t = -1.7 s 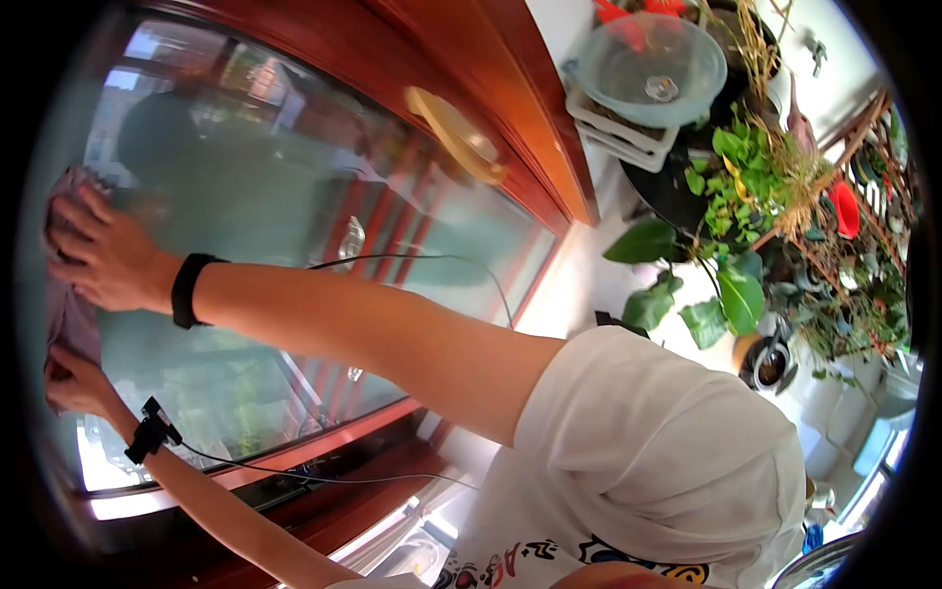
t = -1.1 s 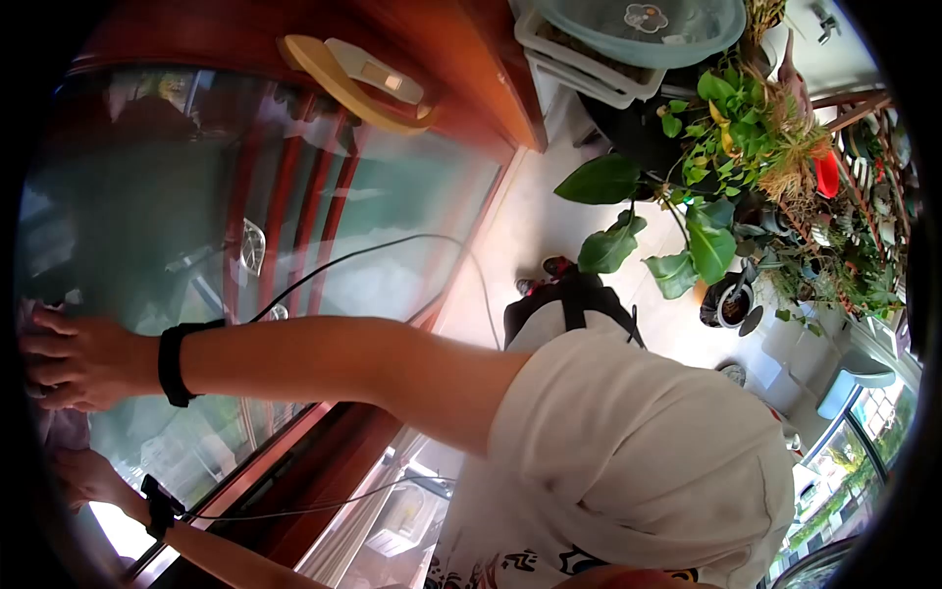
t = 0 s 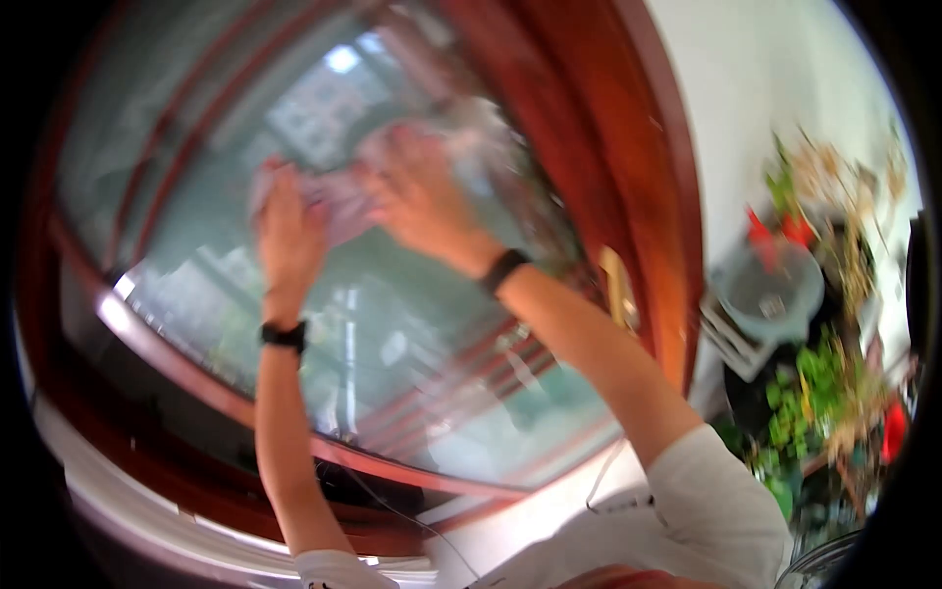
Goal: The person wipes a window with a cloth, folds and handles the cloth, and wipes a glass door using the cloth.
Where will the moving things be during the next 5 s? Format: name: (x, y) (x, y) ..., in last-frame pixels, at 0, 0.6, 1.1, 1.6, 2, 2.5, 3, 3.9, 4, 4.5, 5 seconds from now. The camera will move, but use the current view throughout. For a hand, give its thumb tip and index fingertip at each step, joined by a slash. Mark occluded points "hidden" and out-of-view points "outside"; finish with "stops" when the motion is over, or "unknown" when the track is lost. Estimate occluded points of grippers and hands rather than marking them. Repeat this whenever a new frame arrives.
pale purple cleaning cloth: (339, 199) (406, 43) (469, 137) (440, 197) (419, 243) (342, 272) (268, 321) (309, 565) (304, 577) (307, 523) (242, 489)
left hand: (315, 206)/(287, 168) (408, 66)/(374, 28) (466, 165)/(443, 126) unknown
right hand: (374, 217)/(363, 170) (437, 56)/(425, 24) (497, 149)/(482, 111) unknown

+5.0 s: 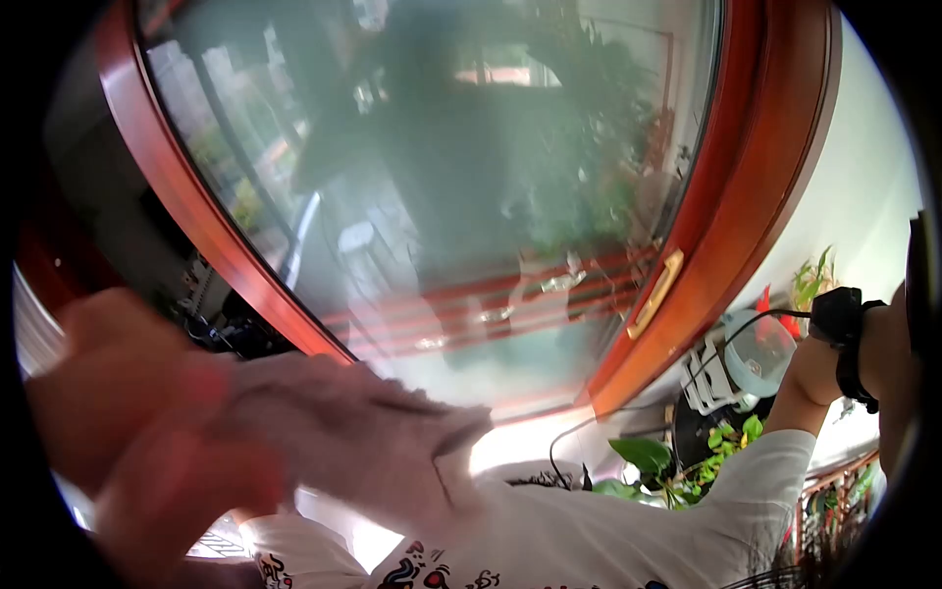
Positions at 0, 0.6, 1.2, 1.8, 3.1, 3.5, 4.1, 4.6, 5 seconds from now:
pale purple cleaning cloth: (346, 434) (489, 385) (436, 378) (348, 206) (237, 211) (243, 181) (229, 190) (344, 302) (314, 249)
left hand: (431, 349)/(392, 299) (416, 378)/(452, 336) (400, 398)/(393, 373) (259, 203)/(269, 195) (246, 243)/(215, 213) (232, 201)/(209, 162) (219, 163)/(169, 150) (324, 308)/(317, 277) (278, 248)/(267, 209)
right hand: (803, 210)/(813, 146) (475, 388)/(458, 342) (463, 367)/(446, 342) (433, 122)/(421, 122) (259, 237)/(240, 206) (264, 194)/(245, 153) (256, 145)/(239, 103) (368, 316)/(365, 296) (352, 267)/(345, 231)

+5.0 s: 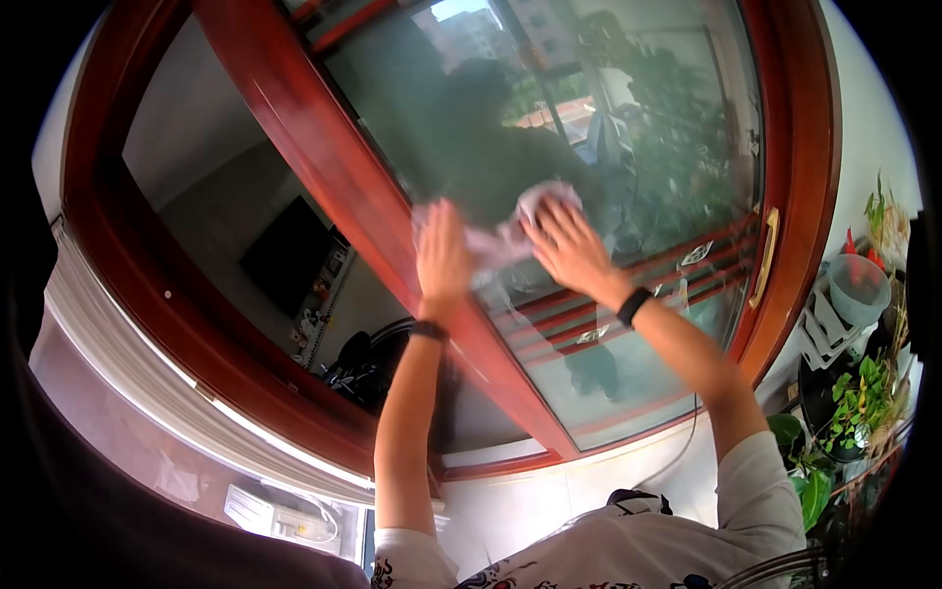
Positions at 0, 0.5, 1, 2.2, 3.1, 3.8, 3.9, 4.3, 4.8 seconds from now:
pale purple cleaning cloth: (500, 239) (437, 95) (477, 151) (527, 81) (659, 209) (697, 173) (704, 202) (710, 232) (702, 154)
left hand: (459, 246)/(451, 209) (412, 103)/(375, 86) (469, 146)/(420, 125) (513, 89)/(471, 58) (639, 220)/(632, 179) (688, 194)/(667, 162) (687, 213)/(674, 182) (688, 242)/(690, 210) (671, 153)/(668, 114)
right hand: (536, 251)/(530, 218) (466, 73)/(456, 33) (502, 139)/(491, 96) (547, 80)/(550, 30) (663, 219)/(669, 180) (704, 179)/(722, 146) (705, 210)/(724, 179) (716, 247)/(730, 218) (722, 172)/(730, 133)

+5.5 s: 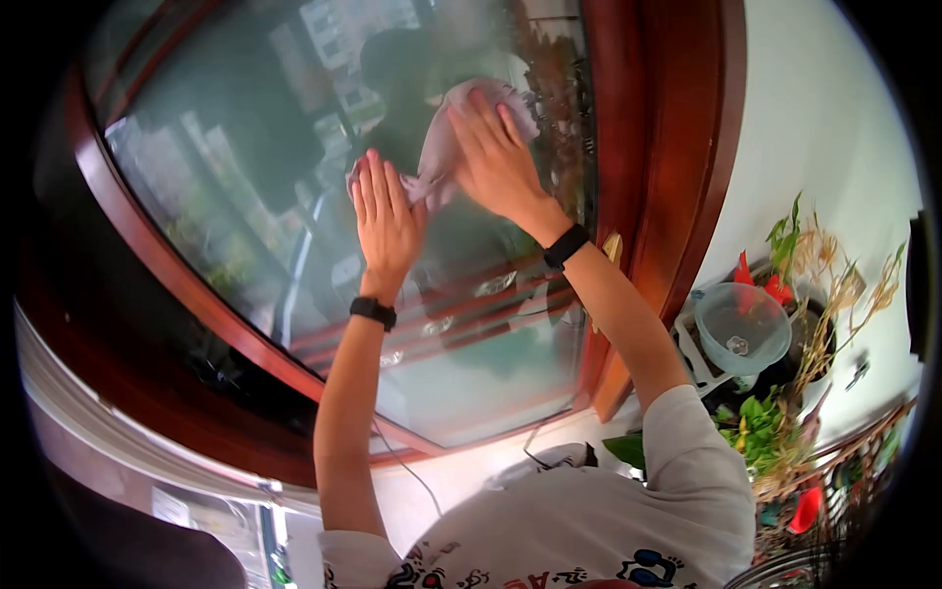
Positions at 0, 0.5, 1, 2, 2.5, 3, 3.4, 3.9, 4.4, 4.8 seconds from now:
pale purple cleaning cloth: (439, 155) (576, 51) (633, 63) (638, 125) (635, 206) (624, 228) (604, 258) (600, 302) (599, 318) (626, 303)
left hand: (417, 197)/(385, 161) (552, 59)/(510, 20) (620, 62)/(577, 19) (635, 139)/(607, 98) (639, 240)/(616, 202) (632, 276)/(608, 243) (603, 306)/(584, 280) (592, 312)/(577, 294) (575, 321)/(568, 297) (515, 340)/(503, 298)
right hand: (458, 159)/(457, 108) (602, 47)/(631, 11) (617, 57)/(643, 23) (615, 133)/(640, 99) (614, 221)/(636, 190) unknown

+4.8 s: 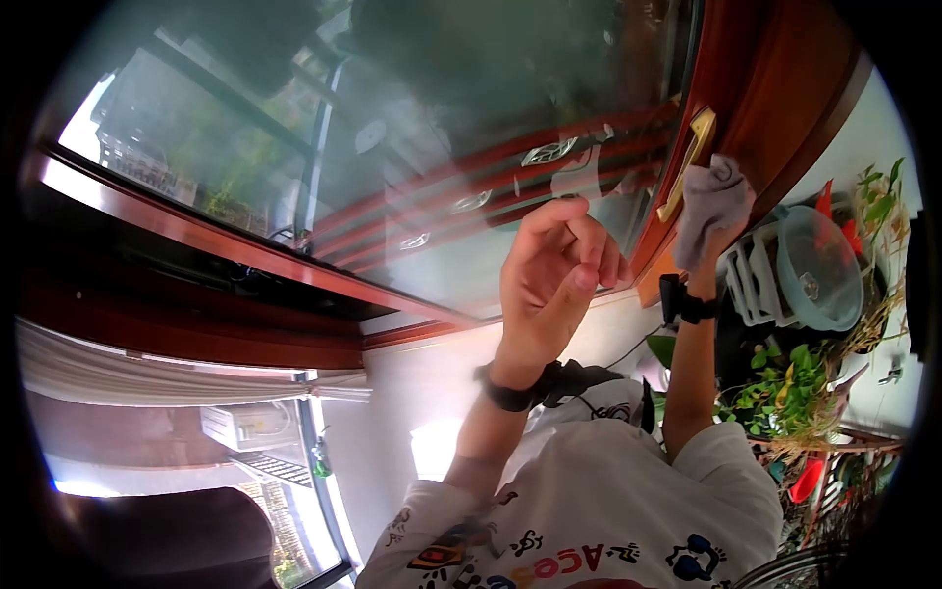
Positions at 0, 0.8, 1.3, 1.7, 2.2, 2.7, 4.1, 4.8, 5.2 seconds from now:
pale purple cleaning cloth: (712, 203) (636, 424) (633, 451) (608, 455) (588, 431) (565, 440) (579, 388) (557, 388) (565, 385)
left hand: (600, 274)/(584, 195) (601, 373)/(542, 321) (582, 403)/(560, 422) (562, 408)/(563, 423) (549, 379)/(555, 395) (532, 386)/(528, 408) (570, 346)/(570, 338) (525, 317)/(531, 322) (531, 312)/(538, 320)
right hand: (714, 197)/(718, 187) (609, 401)/(692, 408) (601, 426)/(691, 428) (580, 427)/(663, 427) (562, 371)/(636, 379) (539, 384)/(615, 388) (568, 312)/(640, 318) (542, 325)/(623, 322) (554, 322)/(635, 318)

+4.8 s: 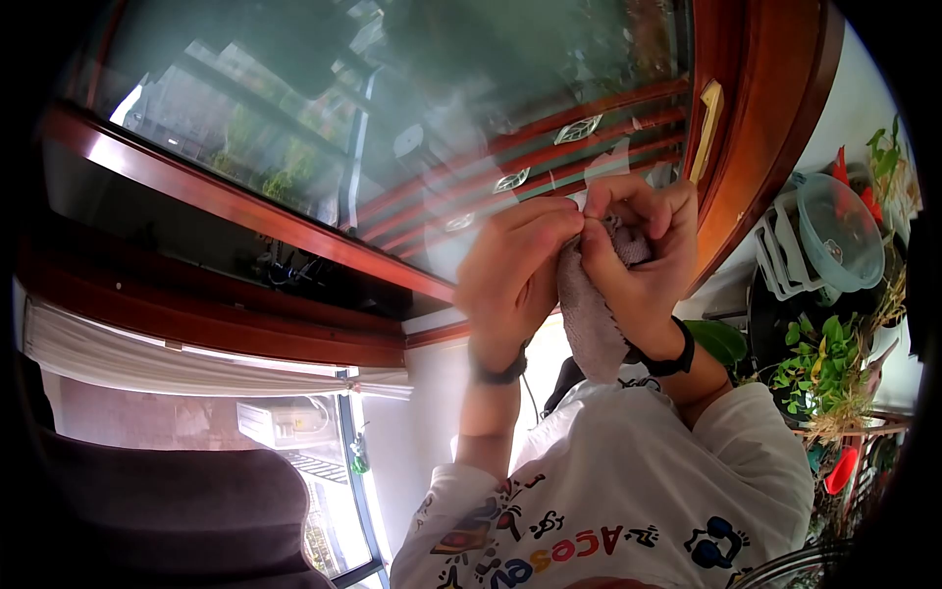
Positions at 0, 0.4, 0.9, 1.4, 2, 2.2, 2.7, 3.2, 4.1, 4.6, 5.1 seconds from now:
pale purple cleaning cloth: (596, 287) (603, 284) (619, 286) (618, 282) (631, 258) (632, 253) (634, 245) (618, 245) (616, 266) (586, 264) (583, 253)
left hand: (564, 225)/(568, 219) (568, 221)/(574, 218) (605, 246)/(607, 209) (612, 237)/(611, 200) (614, 204)/(618, 183) (617, 200)/(615, 178) (623, 197)/(627, 168) (602, 197)/(598, 154) (603, 206)/(599, 186) (576, 208)/(558, 173) (566, 210)/(552, 176)
right hand: (578, 230)/(645, 222) (588, 227)/(655, 219) (608, 215)/(667, 210) (613, 210)/(669, 211) (627, 203)/(688, 203) (625, 199)/(686, 197) (622, 175)/(676, 174) (615, 186)/(671, 185) (599, 189)/(652, 177) (581, 193)/(637, 186) (569, 188)/(626, 174)

